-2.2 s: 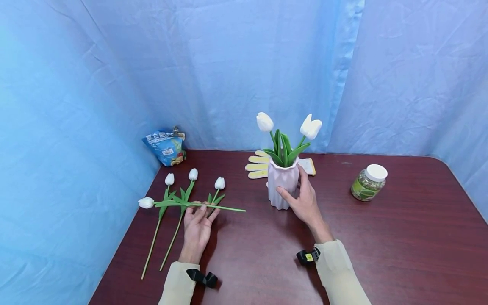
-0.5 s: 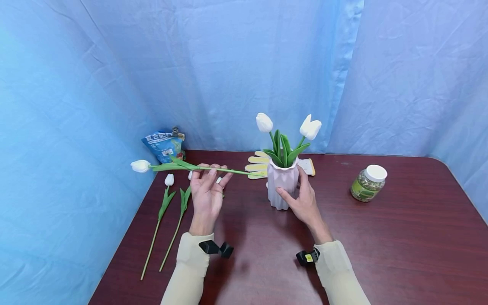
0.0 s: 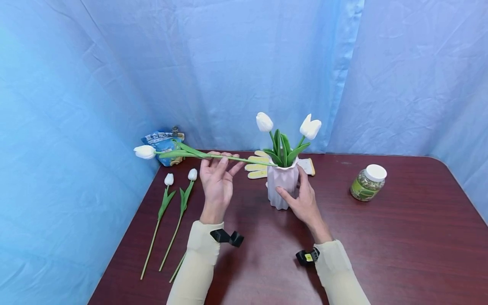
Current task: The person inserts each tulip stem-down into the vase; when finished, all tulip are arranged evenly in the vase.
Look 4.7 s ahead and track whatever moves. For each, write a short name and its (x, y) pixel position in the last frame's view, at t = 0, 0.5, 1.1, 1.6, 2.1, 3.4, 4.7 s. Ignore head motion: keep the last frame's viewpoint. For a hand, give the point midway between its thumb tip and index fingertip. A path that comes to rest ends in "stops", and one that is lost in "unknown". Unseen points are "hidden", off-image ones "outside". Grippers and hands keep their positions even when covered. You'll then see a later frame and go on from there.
white tulip with green stem: (204, 155) (210, 145) (234, 149) (236, 154) (234, 153) (278, 153) (278, 153)
left hand: (227, 155) (241, 149) (267, 155) (257, 159) (224, 149) (235, 157) (198, 201)

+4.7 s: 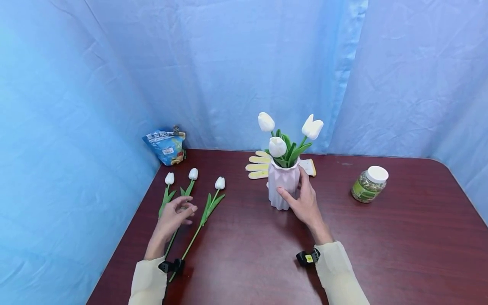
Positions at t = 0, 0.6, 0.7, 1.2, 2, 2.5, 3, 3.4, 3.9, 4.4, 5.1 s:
white tulip with green stem: (201, 226) (201, 226) (201, 227) (202, 227) (205, 226) (207, 224) (205, 215) (200, 212) (193, 209) (192, 211) (188, 205)
left hand: (199, 201) (205, 222) (205, 225) (202, 232) (207, 233) (213, 227) (213, 220) (210, 215) (207, 212) (204, 211) (200, 205)

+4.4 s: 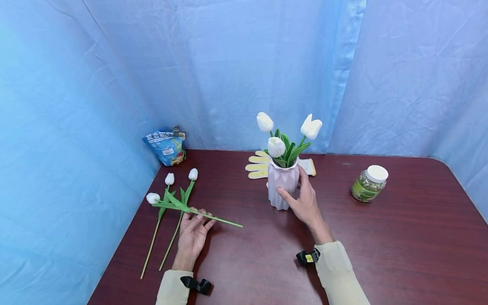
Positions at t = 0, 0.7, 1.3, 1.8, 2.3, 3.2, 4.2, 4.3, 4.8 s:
white tulip with green stem: (192, 211) (188, 205) (188, 194) (193, 185) (198, 176) (216, 157) (225, 146) (229, 146) (242, 150)
left hand: (204, 212) (200, 205) (200, 194) (205, 184) (212, 175) (234, 157) (256, 152) (261, 153) (265, 160)

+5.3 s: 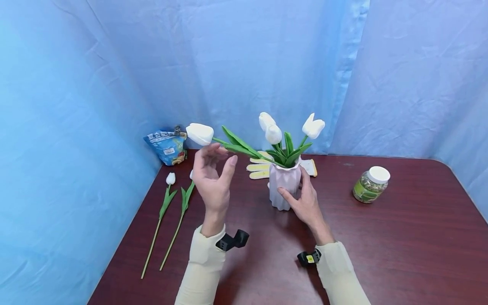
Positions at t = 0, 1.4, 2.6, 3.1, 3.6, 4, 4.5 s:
white tulip with green stem: (242, 150) (261, 151) (288, 154) (291, 153) stops
left hand: (233, 150) (268, 151) (280, 161) (265, 177) (223, 183) (198, 190) (181, 201)

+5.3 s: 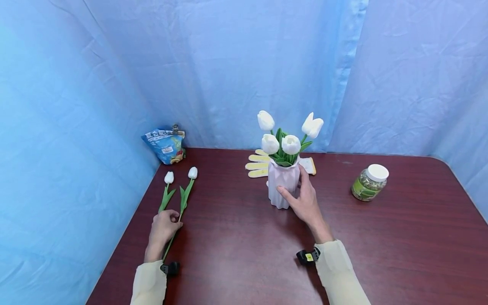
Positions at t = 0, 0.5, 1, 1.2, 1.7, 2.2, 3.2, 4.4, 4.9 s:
white tulip with green stem: (181, 217) (181, 218) (183, 217) (184, 216) (185, 215) (182, 210) (174, 208) (182, 202) (183, 196)
left hand: (185, 219) (183, 222) (187, 220) (189, 220) (192, 216) (190, 214) (184, 210) (195, 202) (197, 195)

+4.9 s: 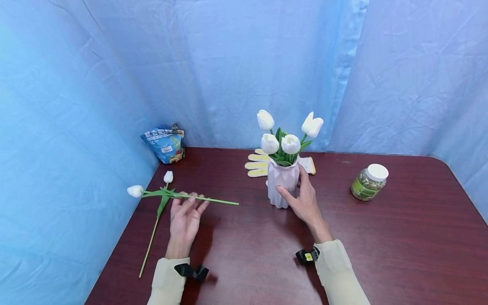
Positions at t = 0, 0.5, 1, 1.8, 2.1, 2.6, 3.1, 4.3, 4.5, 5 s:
white tulip with green stem: (182, 196) (185, 188) (194, 177) (213, 163) (219, 159) (217, 153) (217, 146) (239, 147) stops
left hand: (196, 195) (198, 186) (208, 176) (228, 162) (234, 158) (237, 153) (250, 149) (258, 154) (240, 143) (234, 146)

